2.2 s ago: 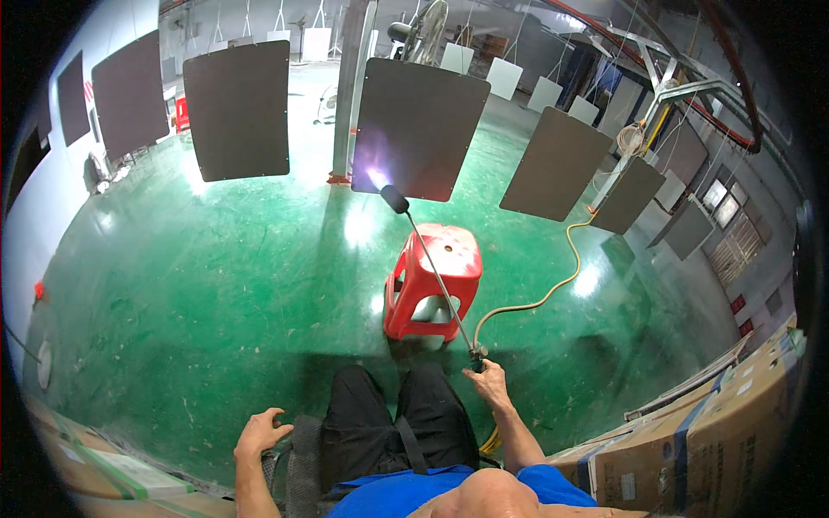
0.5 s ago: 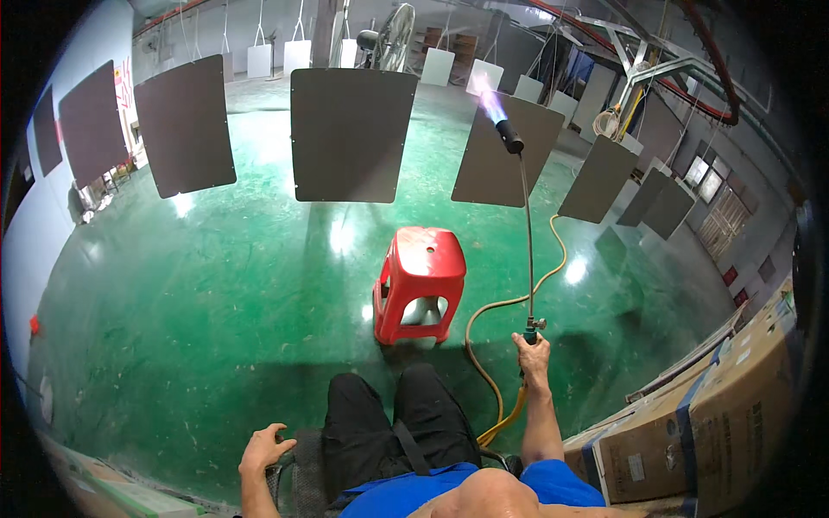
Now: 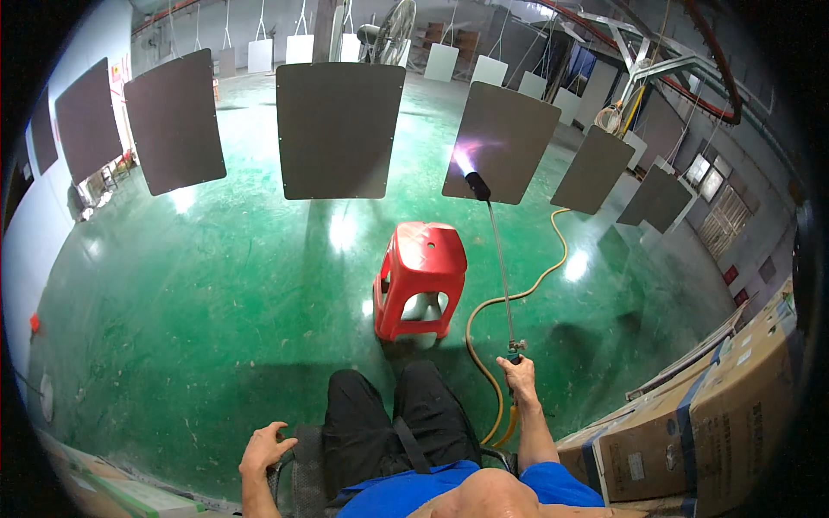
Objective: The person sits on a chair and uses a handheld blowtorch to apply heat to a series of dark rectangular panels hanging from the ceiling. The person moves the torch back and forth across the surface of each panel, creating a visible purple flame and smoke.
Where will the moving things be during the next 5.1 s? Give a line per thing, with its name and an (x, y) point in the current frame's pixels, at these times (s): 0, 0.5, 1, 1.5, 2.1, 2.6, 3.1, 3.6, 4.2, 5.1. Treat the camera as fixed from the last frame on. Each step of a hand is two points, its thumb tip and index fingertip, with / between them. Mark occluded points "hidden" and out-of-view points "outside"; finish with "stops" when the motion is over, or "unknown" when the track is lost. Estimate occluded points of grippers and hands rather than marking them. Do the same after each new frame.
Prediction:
long-handled gas blowtorch: (501, 265) (495, 285) (523, 300) (542, 274) (509, 236) (512, 228) (530, 248) (487, 273) (475, 236) (435, 280)
right hand: (500, 358)/(508, 367) (495, 370)/(506, 380) (510, 378)/(517, 387) (521, 359)/(526, 370) (502, 336)/(509, 343) (506, 331)/(513, 339) (515, 345)/(521, 353) (491, 365)/(499, 371) (482, 345)/(488, 350) (467, 373)/(478, 374)

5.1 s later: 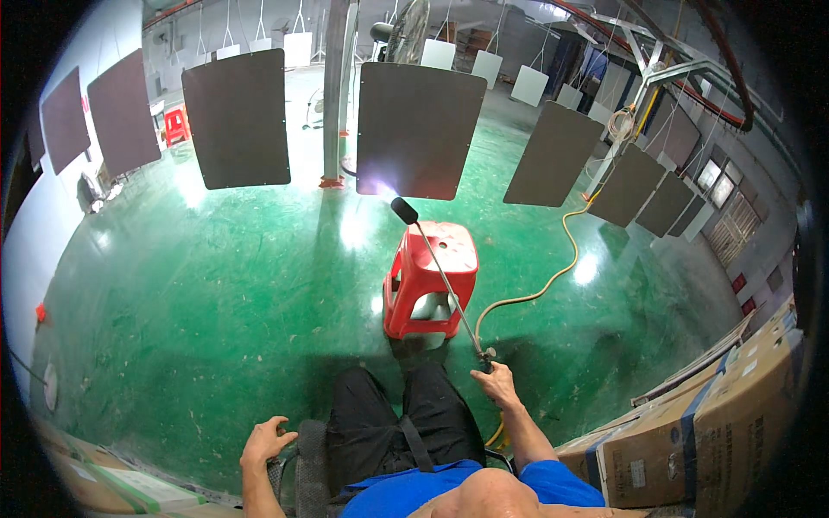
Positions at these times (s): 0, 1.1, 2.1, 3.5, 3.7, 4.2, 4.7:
long-handled gas blowtorch: (444, 280) (563, 249) (519, 289) (571, 253) (571, 244) (539, 231) (547, 234)
right hand: (473, 374)/(484, 375) (536, 346)/(541, 355) (511, 370)/(520, 381) (549, 333)/(556, 342) (548, 327)/(554, 337) (529, 335)/(535, 342) (534, 332)/(540, 339)

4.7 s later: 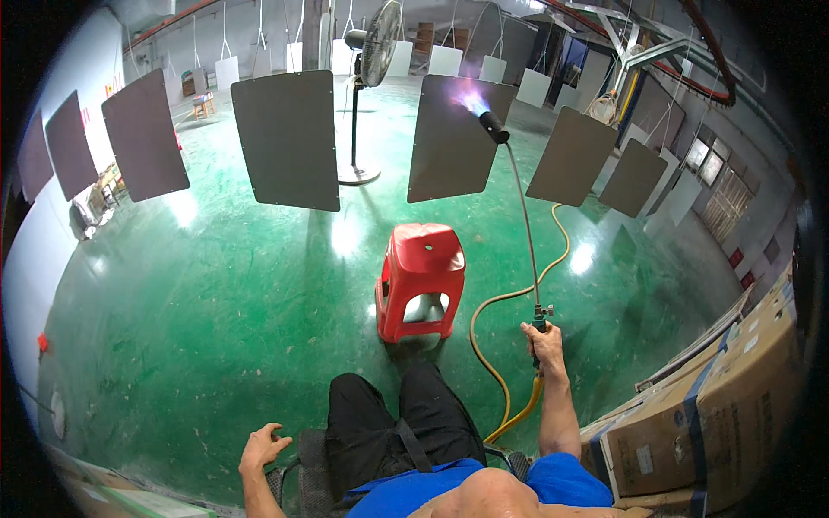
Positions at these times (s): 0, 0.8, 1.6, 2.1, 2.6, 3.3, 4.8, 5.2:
long-handled gas blowtorch: (528, 225) (513, 260) (490, 240) (451, 240) (430, 278) (477, 283) (534, 242) (509, 271)
left hand: (290, 442)/(277, 428) (290, 442)/(277, 429) (291, 443)/(277, 428) (292, 443)/(279, 429) (292, 442)/(278, 428) (293, 443)/(279, 428) (325, 428)/(318, 427) (325, 428)/(319, 429)
right hand: (524, 325)/(530, 332) (510, 353)/(517, 363) (493, 341)/(500, 348) (478, 345)/(486, 349) (464, 368)/(475, 369) (491, 373)/(499, 378) (523, 334)/(529, 345) (509, 359)/(518, 370)

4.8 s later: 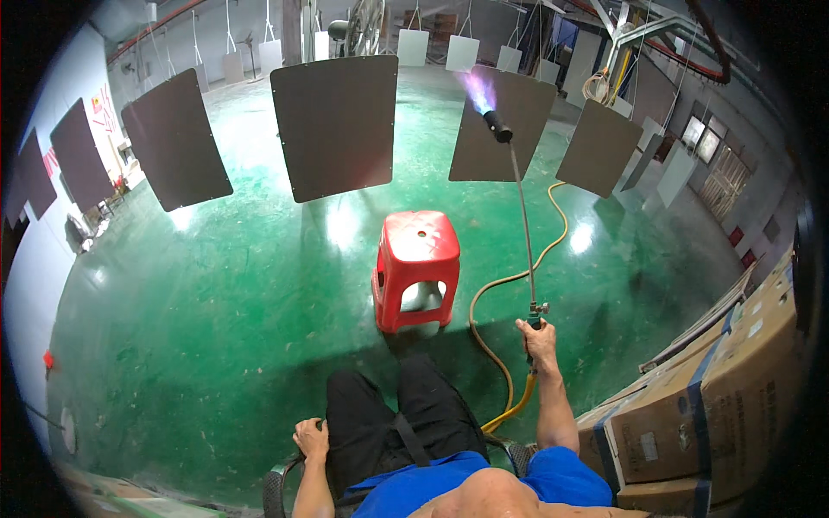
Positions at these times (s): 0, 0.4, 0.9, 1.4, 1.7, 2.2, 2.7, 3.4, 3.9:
long-handled gas blowtorch: (527, 225) (502, 256) (503, 277) (526, 281) (535, 267) (548, 219) (504, 216) (534, 216) (513, 261)
right hand: (520, 321)/(526, 332) (507, 347)/(516, 358) (504, 356)/(513, 368) (516, 357)/(523, 366) (524, 346)/(531, 358) (536, 307)/(542, 318) (509, 324)/(516, 332) (525, 316)/(532, 324) (511, 349)/(519, 361)

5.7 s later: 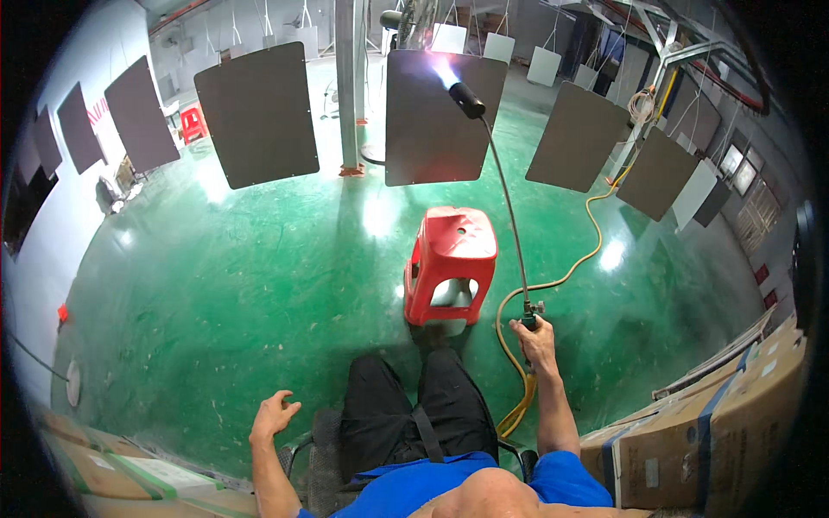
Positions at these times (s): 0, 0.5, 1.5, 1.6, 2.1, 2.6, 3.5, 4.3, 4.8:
long-handled gas blowtorch: (510, 207) (469, 246) (478, 267) (488, 266) (502, 221) (478, 246) (540, 245) (522, 275) (548, 284)
right hand: (513, 323)/(518, 328) (497, 351)/(505, 352) (498, 360)/(507, 362) (503, 359)/(511, 361) (510, 328)/(515, 331) (505, 355)/(513, 357) (533, 342)/(539, 353) (520, 360)/(528, 368) (533, 362)/(540, 373)

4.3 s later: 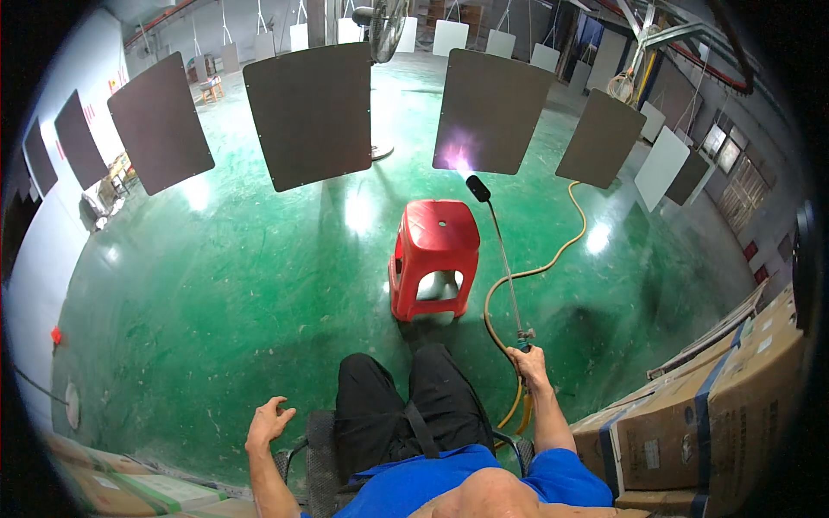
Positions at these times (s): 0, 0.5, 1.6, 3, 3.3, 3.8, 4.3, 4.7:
long-handled gas blowtorch: (506, 264) (533, 271) (502, 208) (506, 239) (501, 210) (474, 244) (488, 211) (446, 195)
right hand: (509, 349)/(518, 357) (523, 350)/(531, 361) (511, 321)/(518, 327) (509, 338)/(515, 346) (505, 323)/(510, 329) (497, 346)/(506, 350) (501, 325)/(507, 330) (474, 303)/(484, 307)

